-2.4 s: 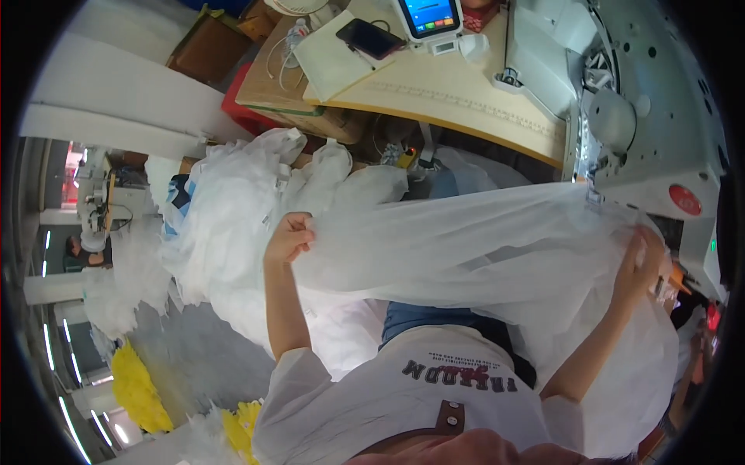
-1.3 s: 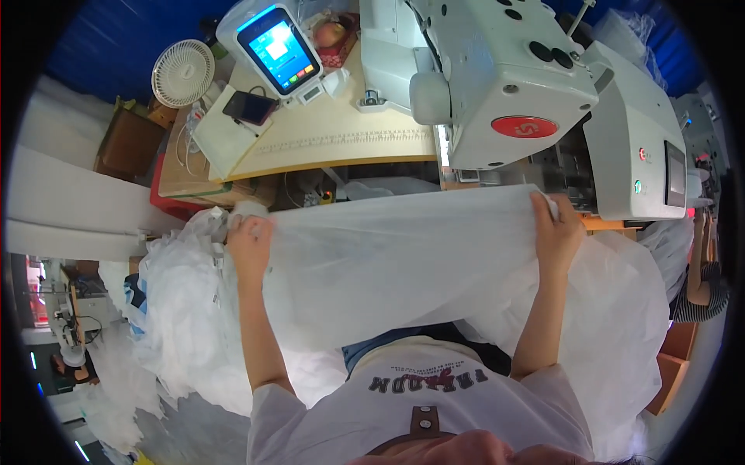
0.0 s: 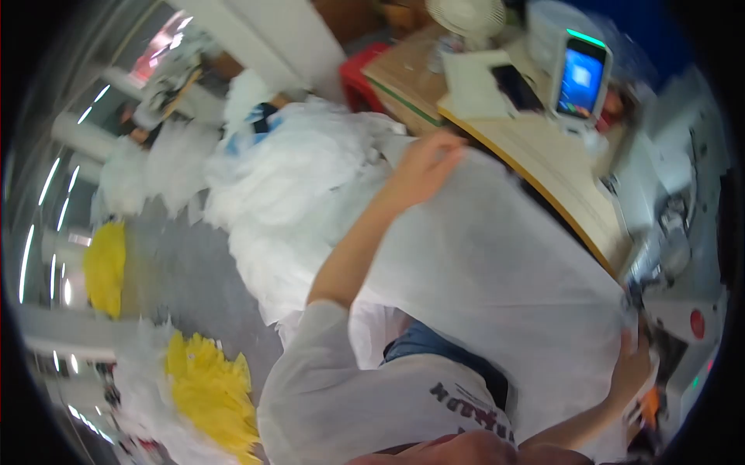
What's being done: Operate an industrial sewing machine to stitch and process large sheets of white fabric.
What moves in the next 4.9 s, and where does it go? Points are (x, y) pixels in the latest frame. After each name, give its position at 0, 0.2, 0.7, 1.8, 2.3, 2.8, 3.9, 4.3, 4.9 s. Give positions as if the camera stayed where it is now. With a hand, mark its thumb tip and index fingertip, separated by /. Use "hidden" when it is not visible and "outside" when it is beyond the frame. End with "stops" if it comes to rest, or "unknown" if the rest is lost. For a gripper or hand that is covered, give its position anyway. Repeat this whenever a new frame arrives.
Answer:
white fabric sheet: (501, 279) (503, 291) (573, 324) (524, 299) (556, 282) (554, 450) (563, 448) (579, 447) (571, 395)
left hand: (459, 155)/(455, 151) (488, 168)/(485, 159) (494, 190)/(489, 185) (425, 224)/(431, 218) (437, 240)/(442, 221) (535, 390)/(564, 395) (551, 390)/(560, 388) (537, 329)/(550, 335) (449, 289)/(457, 286)
right hand: (630, 328)/(642, 330) (628, 325)/(639, 319) (638, 361)/(638, 366) (655, 393)/(664, 393) (602, 397)/(617, 389) outside (525, 447)/(531, 445) outside/(503, 460) (551, 414)/(552, 411)

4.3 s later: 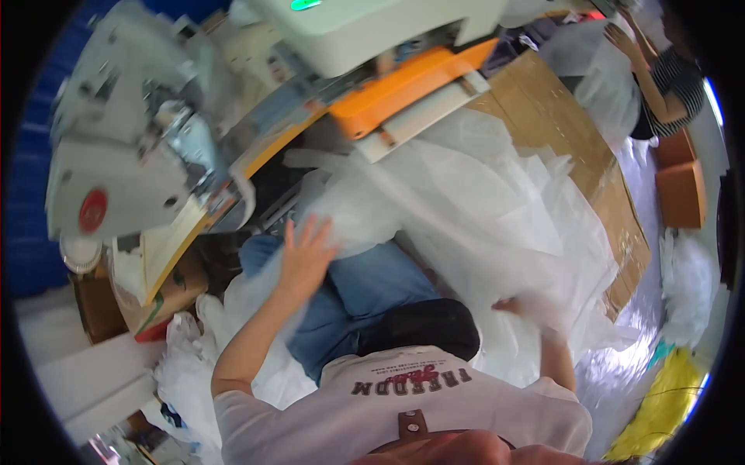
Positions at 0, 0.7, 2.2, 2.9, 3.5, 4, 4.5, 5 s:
white fabric sheet: (477, 221) (444, 186) (510, 223) stops
white fabric sheet: hidden hidden (258, 373) (217, 384) (323, 306) (302, 307) (271, 297) (278, 292)
left hand: (325, 254)/(337, 237) (281, 336)/(275, 331) (291, 340)/(282, 341) (177, 418)/(172, 411) (278, 308)/(275, 300) (230, 345)/(231, 342) (181, 305)/(183, 303) (215, 361)/(213, 357)
right hand: (509, 305)/(503, 294) (477, 202)/(476, 198) (391, 310)/(396, 279) (211, 340)/(213, 334) (319, 244)/(316, 214) (321, 199)/(326, 192) (283, 159)/(288, 162) (314, 146)/(322, 144)

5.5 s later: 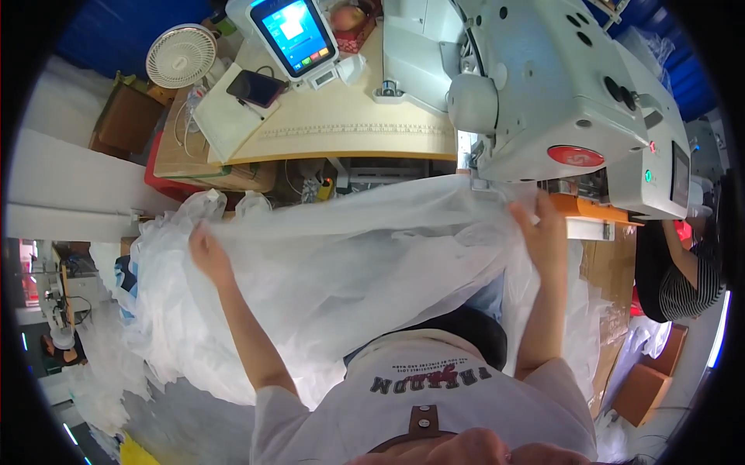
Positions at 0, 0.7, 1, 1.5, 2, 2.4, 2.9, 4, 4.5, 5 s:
white fabric sheet: (372, 262) (402, 253) (409, 251) (384, 279) (377, 260) (405, 276) (421, 266) (385, 265) (407, 278) (408, 262)
left hand: (209, 229)/(210, 223) (267, 210)/(261, 218) (287, 199)/(281, 203) (272, 291)/(273, 294) (252, 234)/(252, 231) (272, 223)/(272, 223) (289, 211)/(283, 219) (241, 232)/(244, 230) (273, 214)/(273, 217) (270, 213)/(263, 220)
right hand: (516, 207)/(528, 201) (553, 198)/(558, 199) (579, 188)/(582, 194) (563, 187)/(572, 173) (513, 189)/(529, 172) (561, 232)/(565, 227) (576, 210)/(579, 216) (498, 189)/(515, 183) (552, 225)/(554, 221) (544, 198)/(549, 200)

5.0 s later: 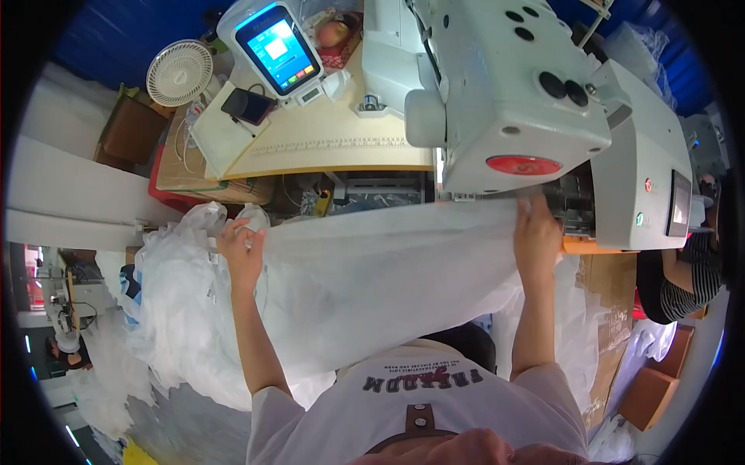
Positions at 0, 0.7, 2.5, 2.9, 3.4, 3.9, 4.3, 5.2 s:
white fabric sheet: (390, 273) (446, 279) (587, 333) stops
white fabric sheet: hidden (280, 298) (251, 312) (384, 278) (397, 285) (381, 249) (393, 258) (410, 280)
left hand: (257, 229)/(250, 236) (320, 273)/(311, 265) (186, 337)/(184, 326) (372, 256)/(370, 244) (303, 267)/(305, 268) (303, 198)/(304, 196) (271, 280)/(266, 281) (270, 235)/(270, 232)
right hand: (526, 204)/(532, 205) (594, 201)/(593, 201) (292, 246)/(291, 249) (429, 261)/(429, 254) (502, 236)/(488, 239) (487, 188)/(491, 185) (498, 216)/(501, 201) (546, 241)/(558, 228)

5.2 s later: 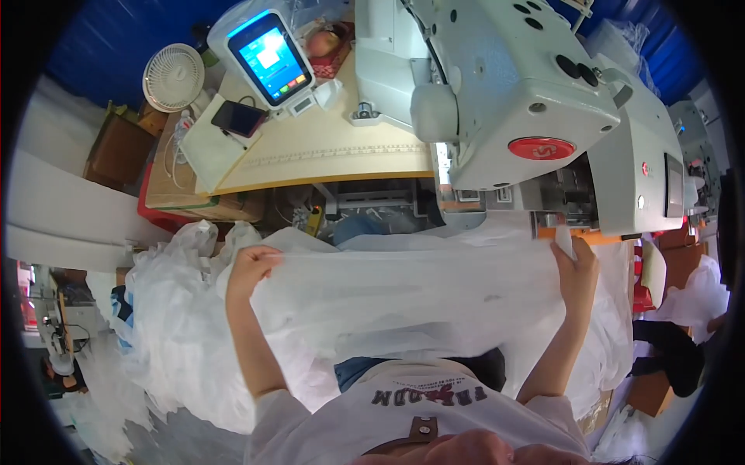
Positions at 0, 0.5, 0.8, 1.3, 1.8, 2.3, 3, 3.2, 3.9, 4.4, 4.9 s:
white fabric sheet: (413, 291) (436, 268) (422, 252) (369, 269) (390, 279) (405, 265) (421, 257) (418, 259) (397, 272) (392, 255) (411, 257)
left hand: (264, 252)/(263, 249) (278, 233)/(273, 244) (257, 237)/(254, 233) (209, 311)/(210, 310) (232, 245)/(230, 232) (260, 239)/(259, 241) (264, 248)/(259, 247) (235, 303)/(236, 304) (237, 251)/(239, 249) (245, 239)/(241, 247) (292, 222)/(286, 227)
right hand: (549, 238)/(560, 224) (571, 209)/(581, 201) (567, 185)/(586, 177) (526, 202)/(538, 191) (519, 229)/(526, 229) (544, 205)/(550, 215) (569, 185)/(579, 183) (560, 204)/(572, 190) (518, 230)/(528, 219) (526, 198)/(535, 201) (572, 193)/(580, 187)

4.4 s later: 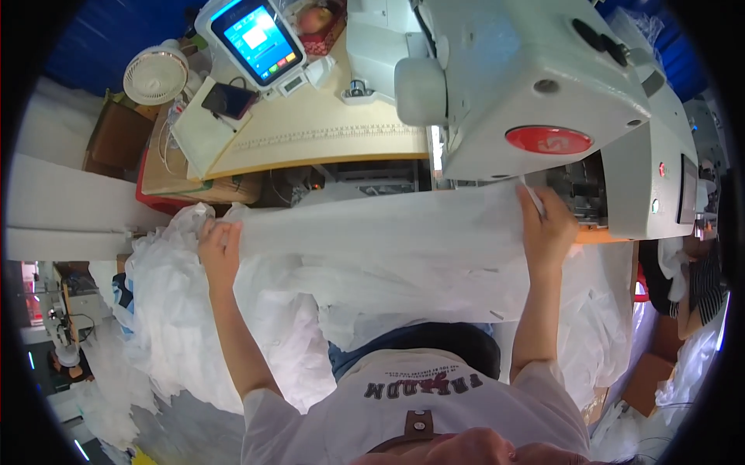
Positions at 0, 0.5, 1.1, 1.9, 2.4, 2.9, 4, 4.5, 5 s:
white fabric sheet: (384, 250) (403, 254) (417, 251) (569, 310) stops
white fabric sheet: hidden hidden (259, 287) (327, 318) (306, 296) (303, 301) (400, 263) (401, 263) (344, 267)
left hand: (238, 226)/(234, 234) (286, 209)/(281, 213) (271, 258)/(249, 249) (375, 352)/(373, 325) (288, 220)/(295, 223) (266, 236)/(276, 229) (307, 203)/(312, 199) (264, 293)/(258, 303) (199, 273)/(203, 269)
right hand: (531, 195)/(540, 198) (579, 190)/(587, 185) (534, 259)/(537, 238) (580, 268)/(577, 253) (354, 272)/(354, 257) (326, 269)/(335, 250) (501, 184)/(504, 179) (507, 202)/(511, 203) (488, 203)/(507, 197)

